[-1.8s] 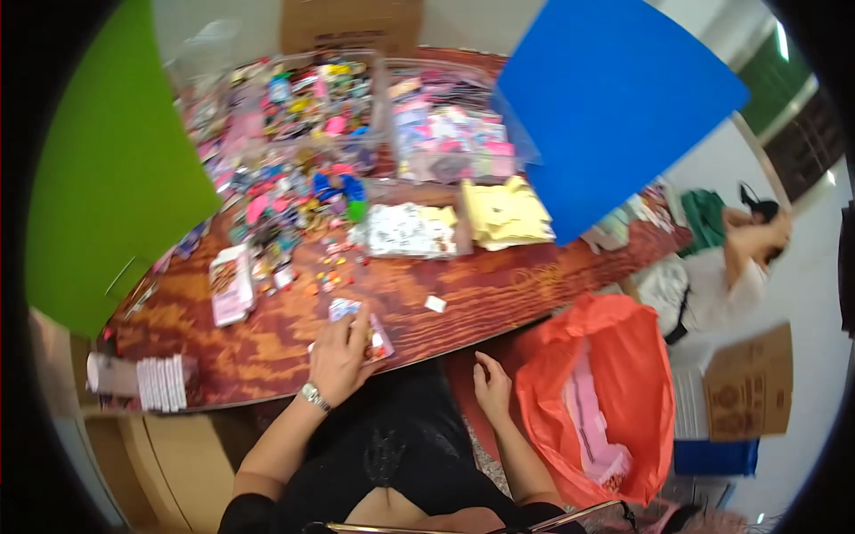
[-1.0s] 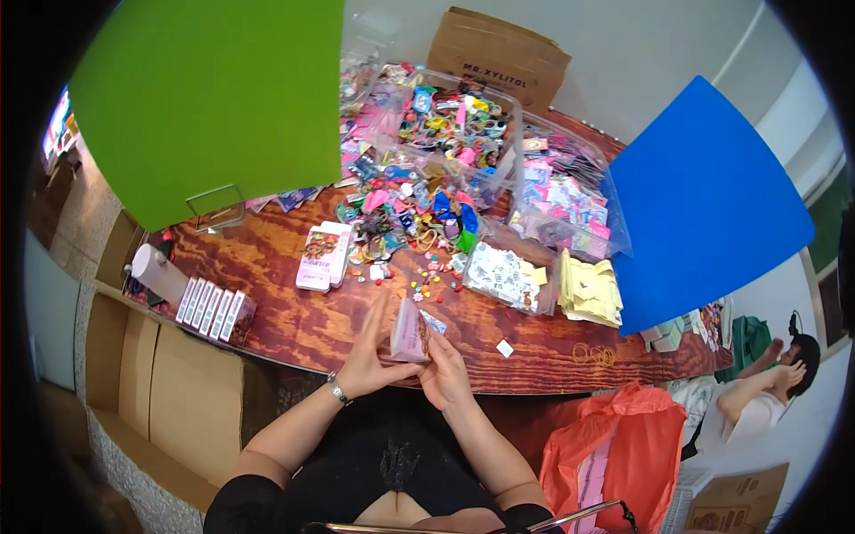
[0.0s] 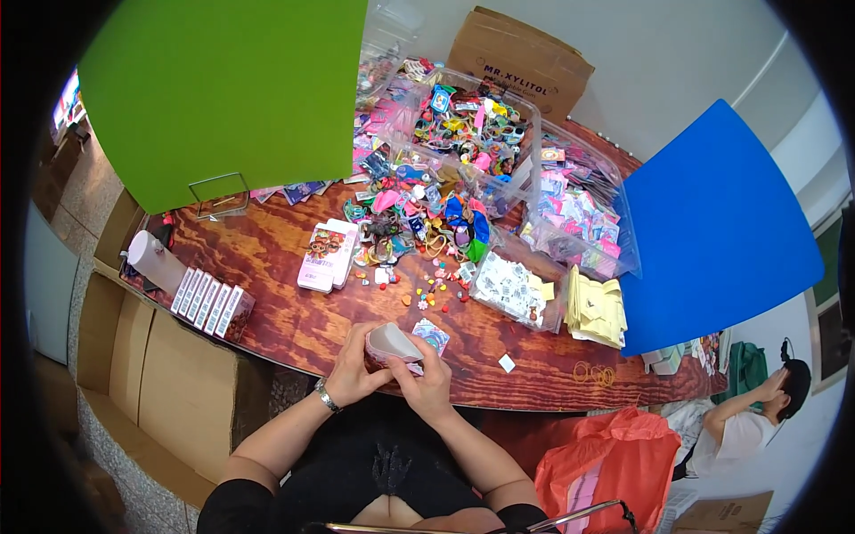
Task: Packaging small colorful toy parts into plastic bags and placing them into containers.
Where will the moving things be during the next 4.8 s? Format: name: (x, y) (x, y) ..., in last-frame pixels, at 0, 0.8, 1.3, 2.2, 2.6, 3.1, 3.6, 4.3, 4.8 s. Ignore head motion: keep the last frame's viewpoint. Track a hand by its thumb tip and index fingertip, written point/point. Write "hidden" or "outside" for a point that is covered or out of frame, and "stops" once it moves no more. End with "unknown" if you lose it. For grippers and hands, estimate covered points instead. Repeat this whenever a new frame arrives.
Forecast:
small pink printed carton: (393, 347) (356, 329) (357, 330) (375, 329) (369, 329) (366, 332) (361, 332) (354, 320) (345, 318)
blue and pink picture card: (430, 336) (430, 336) (416, 345) (376, 320) (366, 327) (359, 328) (353, 327) hidden hidden
teal trinket with cord loop: hidden hidden hidden hidden hidden (415, 263) (444, 245) (410, 235) (408, 242)
left hand: (395, 369)/(382, 328) (369, 348)/(341, 309) (369, 351)/(340, 308) (385, 352)/(361, 313) (376, 354)/(353, 312) (376, 354)/(346, 313) (373, 354)/(342, 314) (364, 344)/(336, 303) (349, 323)/(351, 300)
right hand: (387, 360)/(407, 332) (420, 323)/(428, 307) (422, 343)/(431, 316) (415, 318)/(416, 312) (409, 291)/(407, 280) (422, 273)/(426, 263) (464, 246)/(458, 238) (429, 237)/(424, 226) (424, 242)/(416, 228)

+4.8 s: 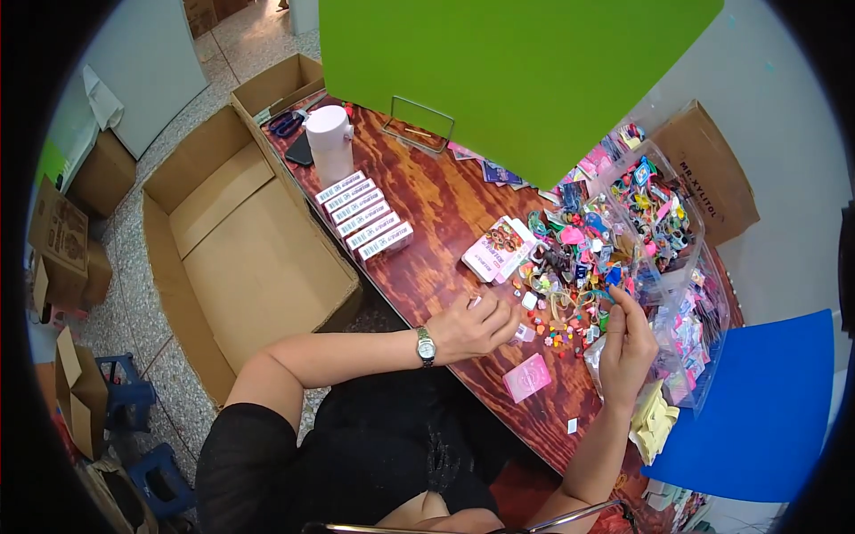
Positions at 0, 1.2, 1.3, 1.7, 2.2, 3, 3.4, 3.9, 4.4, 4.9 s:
small pink printed carton: (497, 318) (496, 330) (497, 330) (496, 330) (495, 334) (500, 342) (501, 343) (511, 343) (507, 341) (505, 345)
teal trinket with cord loop: (603, 298) (523, 319) (522, 319) (523, 322) (512, 327) (520, 334) (522, 347) (523, 345) stops
left hand: (496, 323)/(514, 307) (493, 358)/(494, 302) (493, 359)/(496, 302) (492, 358)/(494, 303) (492, 360)/(499, 305) (491, 367)/(500, 314) (492, 366)/(503, 315) (492, 363)/(509, 316) (487, 356)/(513, 317) (492, 363)/(509, 316)
right hand: (615, 307)/(614, 291) (541, 325)/(545, 312) (536, 328)/(540, 315) (542, 328)/(547, 316) (522, 334)/(529, 321) (522, 345)/(534, 339) (518, 363)/(536, 343) (510, 363)/(525, 353) (515, 351)/(526, 345) (522, 350)/(531, 341)

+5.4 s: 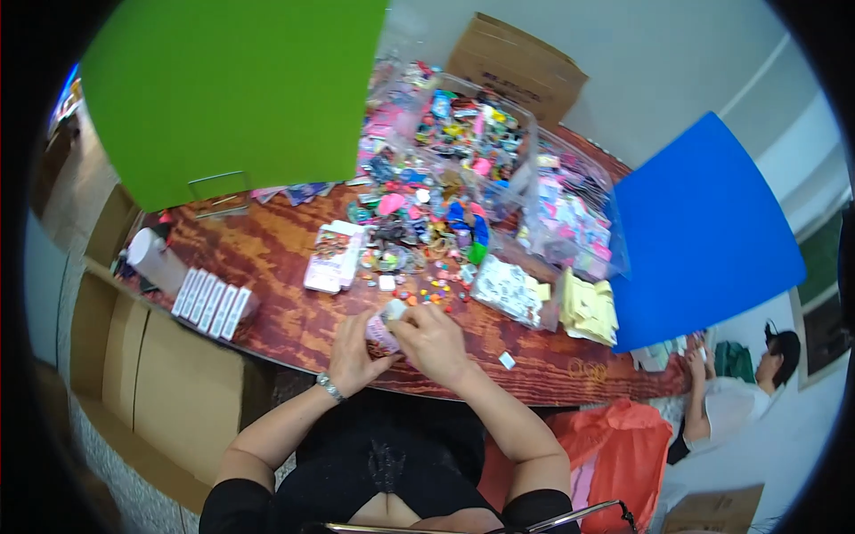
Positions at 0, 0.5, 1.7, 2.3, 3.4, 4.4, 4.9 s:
small paper slips: hidden hidden (527, 285) (522, 282) (513, 298) (408, 319) (408, 314)
right hand: (405, 335)/(398, 322) (471, 304)/(468, 286) (520, 301)/(523, 292) (518, 289)/(521, 283) (508, 297)/(511, 293) (416, 325)/(410, 311) (414, 317)/(410, 309)

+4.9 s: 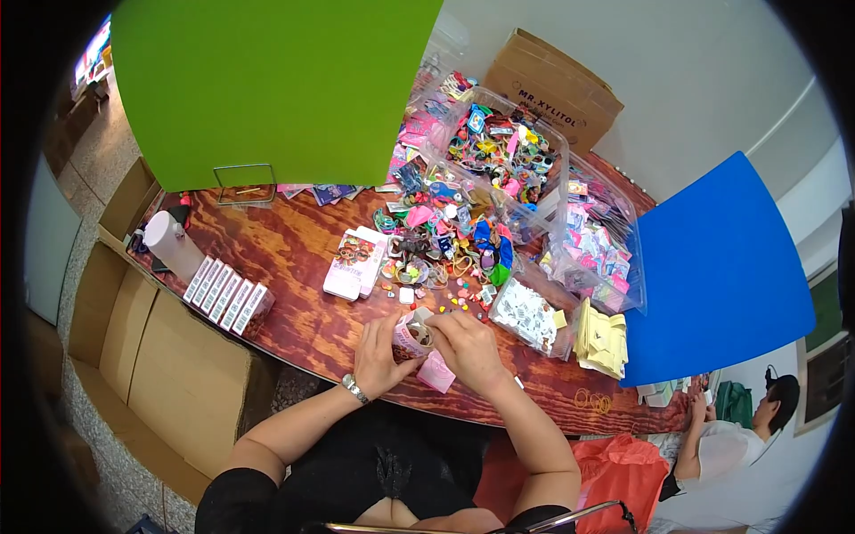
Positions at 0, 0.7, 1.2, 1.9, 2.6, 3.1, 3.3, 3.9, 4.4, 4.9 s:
small pink printed carton: (412, 336) (412, 335) (408, 337) (406, 349) (409, 351) (406, 348) (406, 349) (413, 354) (402, 356) (301, 325)
left hand: (418, 358)/(400, 311) (415, 355)/(396, 311) (419, 358)/(392, 308) (417, 370)/(398, 334) (416, 373)/(384, 309) (412, 368)/(377, 311) (413, 371)/(377, 311) (414, 373)/(384, 312) (409, 378)/(387, 316) (298, 337)/(294, 300)
right hand: (429, 334)/(426, 325) (435, 334)/(440, 328) (428, 347)/(428, 331) (432, 350)/(430, 335) (424, 350)/(421, 335) (421, 354)/(420, 338) (421, 358)/(420, 340) (411, 356)/(416, 328) (409, 353)/(405, 328) (330, 334)/(324, 307)

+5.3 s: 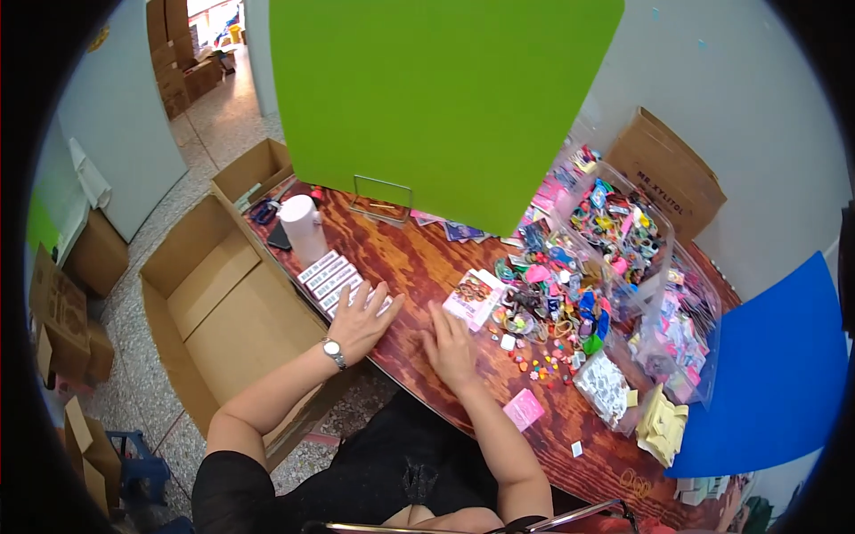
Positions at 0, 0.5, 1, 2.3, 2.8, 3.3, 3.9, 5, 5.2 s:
small pink printed carton: (472, 299) (473, 302) (473, 340) (506, 391) (507, 397) (503, 377) (478, 362) stops
pink card packet: (522, 410) (522, 410) (522, 410) (522, 410) (522, 410) (522, 410) (532, 403) (491, 366) (486, 360)
left hand: (383, 318)/(394, 294) (390, 328)/(401, 299) (485, 356)/(474, 315) (496, 407)/(503, 360) (488, 408)/(495, 356) (485, 408)/(482, 343) (469, 391)/(469, 337) (473, 399)/(466, 356) (471, 397)/(464, 353)
right hand: (424, 338)/(437, 303) (460, 335)/(461, 326) (457, 396)/(456, 376) (511, 396)/(516, 385) (507, 407)/(516, 390) (524, 387)/(527, 371) (523, 417)/(545, 399) (524, 341)/(524, 328) (521, 334)/(518, 325)

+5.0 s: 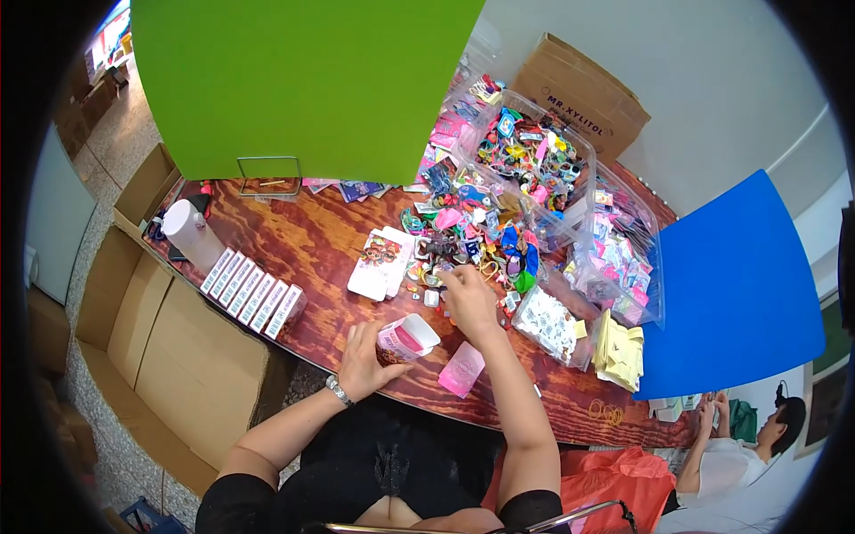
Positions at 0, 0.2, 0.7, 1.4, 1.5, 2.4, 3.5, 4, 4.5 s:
small pink printed carton: (406, 340) (402, 336) (408, 323) (406, 326) (407, 327) (417, 338) (419, 339) (453, 330) (441, 330)
pink card packet: (407, 339) (395, 333) (381, 321) (395, 330) (402, 326) (463, 332) (451, 327) (470, 324) (455, 325)
small trinket with tan loop: hidden (439, 275) (460, 272) (487, 282) (505, 290) hidden hidden hidden hidden
small paper slips: hidden hidden hidden hidden hidden (537, 320) hidden (549, 306) hidden
left hand: (408, 367)/(387, 323) (406, 365)/(385, 321) (414, 350)/(390, 309) (415, 353)/(391, 302) (413, 353)/(391, 303) (422, 363)/(408, 316) (421, 363)/(408, 316) (448, 356)/(438, 311) (446, 354)/(426, 300)
right hand: (447, 291)/(442, 278) (442, 283)/(437, 275) (466, 271)/(463, 269) (494, 297)/(495, 279) (511, 299)/(512, 288) (535, 323)/(544, 316) (583, 324)/(582, 323) (540, 314)/(546, 311) (456, 344)/(458, 323)

